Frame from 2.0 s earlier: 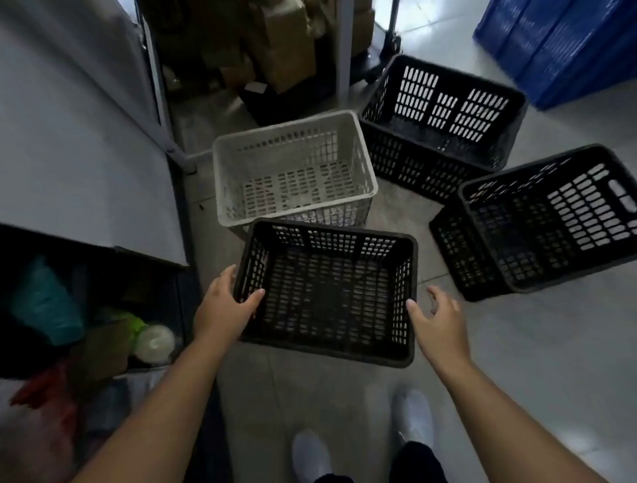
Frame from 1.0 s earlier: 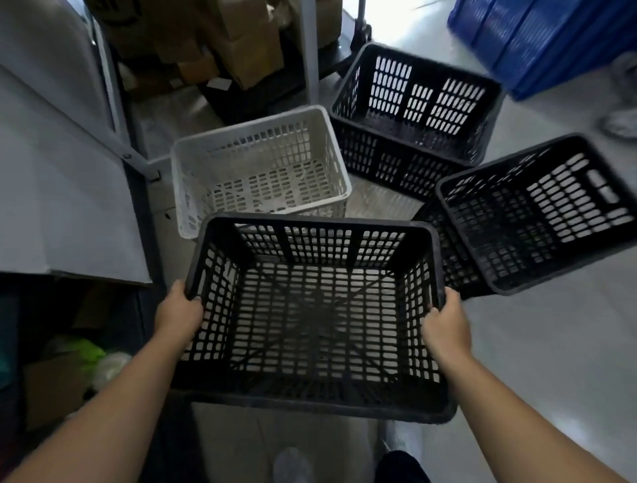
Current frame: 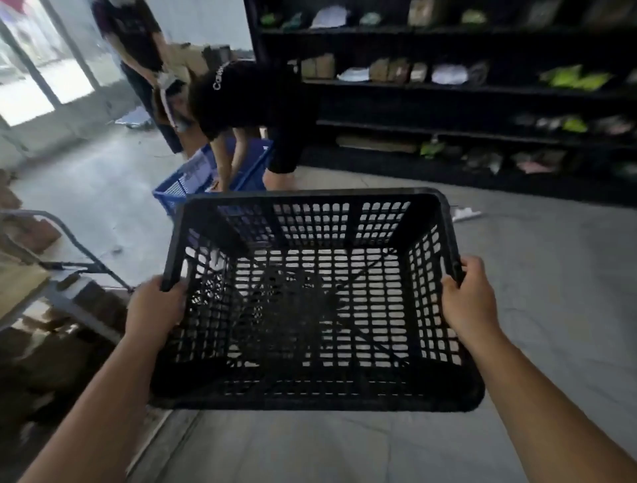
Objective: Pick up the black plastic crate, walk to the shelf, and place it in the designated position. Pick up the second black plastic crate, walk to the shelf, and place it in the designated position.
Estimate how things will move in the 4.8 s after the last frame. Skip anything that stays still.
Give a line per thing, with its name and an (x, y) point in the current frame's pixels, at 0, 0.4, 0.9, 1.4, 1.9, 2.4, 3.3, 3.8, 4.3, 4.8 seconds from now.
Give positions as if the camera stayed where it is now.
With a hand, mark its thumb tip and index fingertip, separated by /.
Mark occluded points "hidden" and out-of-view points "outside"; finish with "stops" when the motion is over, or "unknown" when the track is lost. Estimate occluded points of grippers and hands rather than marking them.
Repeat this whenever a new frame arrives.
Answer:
black plastic crate with slotted base: (317, 302) (616, 331) outside outside outside outside outside outside outside hidden
left hand: (184, 281)/(182, 296) (453, 231)/(438, 253) outside outside outside outside outside outside outside outside
right hand: (449, 273)/(454, 258) outside unknown

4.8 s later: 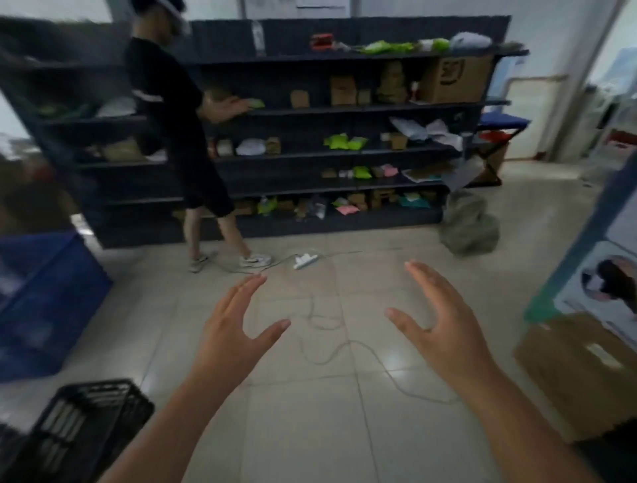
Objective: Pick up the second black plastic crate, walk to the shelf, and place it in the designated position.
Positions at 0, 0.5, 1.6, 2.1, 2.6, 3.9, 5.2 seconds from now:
black plastic crate with wide holes: (85, 433) (85, 433) (85, 433) (85, 433) (67, 457) (11, 329) (496, 420)
left hand: (287, 322)/(266, 275) outside outside outside outside outside (413, 305)/(420, 303)
right hand: (391, 312)/(405, 265) (61, 306)/(71, 268) outside (66, 388)/(68, 378) (91, 394)/(81, 389) (97, 273)/(90, 260) outside

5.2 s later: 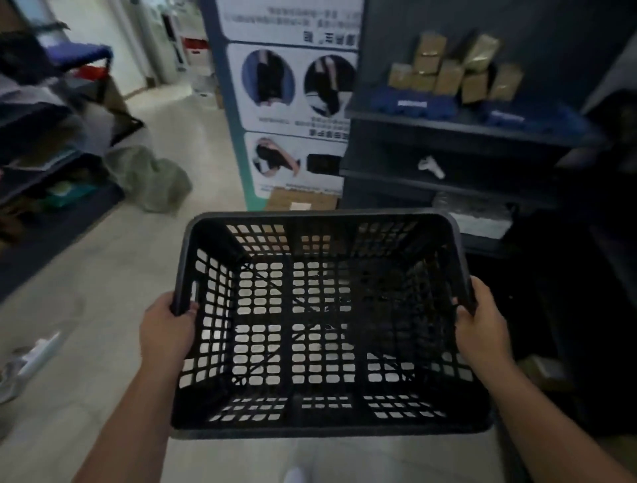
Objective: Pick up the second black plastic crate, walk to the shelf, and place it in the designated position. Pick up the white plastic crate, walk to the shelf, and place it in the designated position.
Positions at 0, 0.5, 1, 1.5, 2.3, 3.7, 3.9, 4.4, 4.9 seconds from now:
black plastic crate with wide holes: (326, 324) (426, 266) (435, 264) (419, 279) (417, 283) (419, 269) (419, 269) hidden hidden
left hand: (191, 310)/(194, 301) (335, 237)/(337, 234) (370, 246)/(372, 244) (367, 260)/(367, 260) (366, 262)/(366, 262) (369, 219)/(355, 208) (329, 228)/(308, 216) outside unknown
right hand: (461, 303)/(461, 277) (531, 278)/(538, 261) (502, 268)/(507, 259) (475, 284)/(478, 275) (473, 290)/(477, 281) (430, 206)/(428, 196) (392, 196)/(386, 184) (238, 333)/(218, 313) outside

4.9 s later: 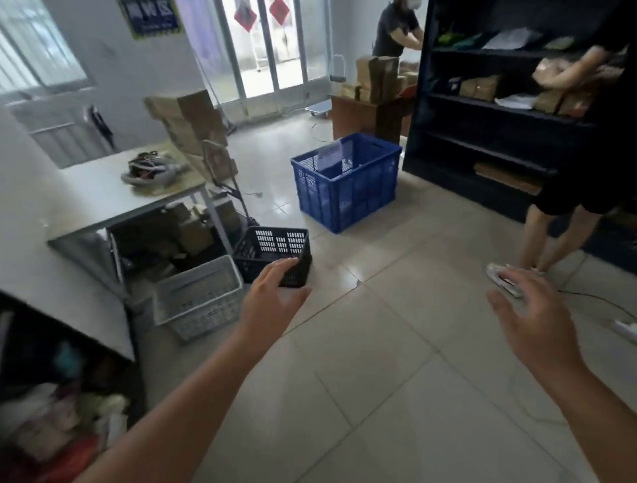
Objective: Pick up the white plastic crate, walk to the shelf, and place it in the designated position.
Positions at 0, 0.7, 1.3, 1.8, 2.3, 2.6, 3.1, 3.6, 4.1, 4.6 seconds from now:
white plastic crate: (199, 297) (199, 297) (199, 297) (199, 297) (199, 297) (199, 297) (199, 297) (196, 299) (174, 264) (186, 223)
left hand: (307, 287)/(296, 261) (194, 283)/(167, 269) (118, 245)/(101, 244) (114, 227)/(98, 227) (124, 239)/(106, 237) (135, 262)/(121, 262) (157, 298)/(143, 301) (148, 305)/(148, 303) (115, 262)/(115, 260) (130, 202)/(131, 195)
right hand: (489, 291)/(494, 277) (327, 230)/(327, 211) (231, 201)/(235, 188) (191, 197)/(195, 187) (189, 218)/(195, 207) (197, 240)/(204, 231) (226, 273)/(231, 263) (229, 274)/(232, 263) (218, 235)/(221, 225) (235, 208)/(245, 195)

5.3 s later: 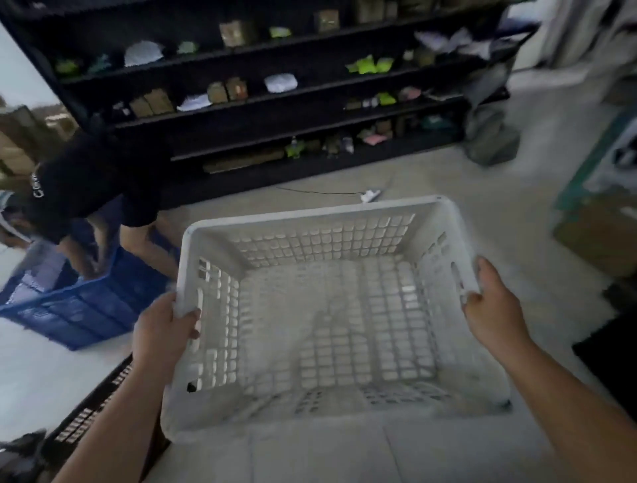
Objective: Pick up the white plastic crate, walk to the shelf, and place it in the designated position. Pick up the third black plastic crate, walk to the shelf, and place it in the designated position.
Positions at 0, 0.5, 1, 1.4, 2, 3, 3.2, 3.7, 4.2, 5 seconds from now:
white plastic crate: (330, 319) (607, 284) outside outside outside outside outside stops
left hand: (194, 311)/(194, 300) (499, 204)/(501, 192) outside outside outside outside outside outside (479, 247)/(452, 236) (256, 366)/(217, 388)
right hand: (472, 291)/(480, 255) outside outside outside outside outside outside outside (569, 206)/(559, 194) (275, 271)/(256, 259)

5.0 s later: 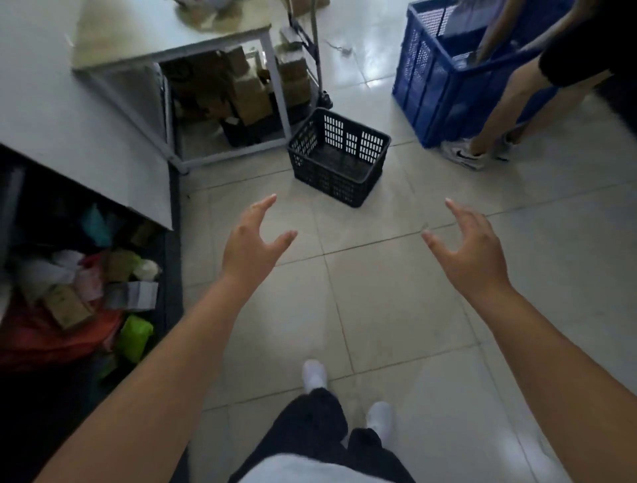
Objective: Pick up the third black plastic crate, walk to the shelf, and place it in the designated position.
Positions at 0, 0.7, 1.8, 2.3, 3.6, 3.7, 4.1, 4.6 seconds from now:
black plastic crate with fine grid base: (338, 157) (338, 157) (340, 153) (339, 151) (368, 230) (358, 285) outside outside
left hand: (294, 230)/(273, 195) (268, 79)/(256, 63) (306, 129)/(301, 117) (302, 119)/(301, 116) (419, 112)/(434, 111) (429, 161)/(448, 163) outside unknown
right hand: (428, 231)/(449, 200) (355, 84)/(371, 74) (366, 154)/(379, 150) (375, 156)/(384, 147) (288, 310)/(316, 328) (243, 390)/(268, 419) outside unknown

